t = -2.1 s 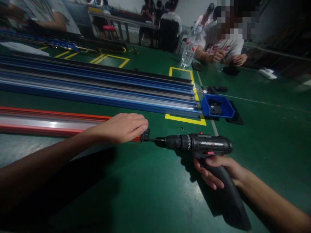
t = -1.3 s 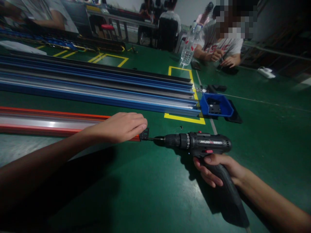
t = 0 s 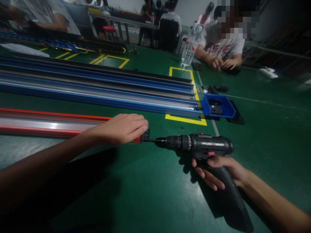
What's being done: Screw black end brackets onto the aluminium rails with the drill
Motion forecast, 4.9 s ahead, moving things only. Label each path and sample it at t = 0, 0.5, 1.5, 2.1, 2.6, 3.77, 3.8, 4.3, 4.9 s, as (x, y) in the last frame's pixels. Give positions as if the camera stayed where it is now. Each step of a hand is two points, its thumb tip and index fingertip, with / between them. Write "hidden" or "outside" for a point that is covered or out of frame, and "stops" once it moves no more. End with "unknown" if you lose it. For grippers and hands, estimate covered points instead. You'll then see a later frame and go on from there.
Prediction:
left hand: (147, 129)/(144, 132) (147, 130)/(144, 134) (146, 128)/(150, 129) (147, 128)/(147, 132) (148, 128)/(146, 132) (147, 129)/(146, 134) stops
right hand: (208, 161)/(194, 165) (209, 162)/(198, 167) (210, 161)/(199, 168) (210, 161)/(199, 167) (210, 162)/(199, 168) (211, 165)/(200, 172) (211, 165)/(200, 172) (212, 168)/(197, 170) (209, 165)/(202, 174)

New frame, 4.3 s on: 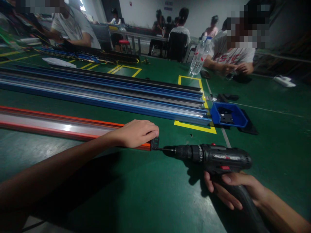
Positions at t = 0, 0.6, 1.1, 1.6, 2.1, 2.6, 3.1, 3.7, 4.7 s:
right hand: (223, 178)/(208, 179) (221, 175)/(213, 183) (221, 175)/(212, 183) (221, 176)/(212, 182) (221, 175)/(209, 179) stops

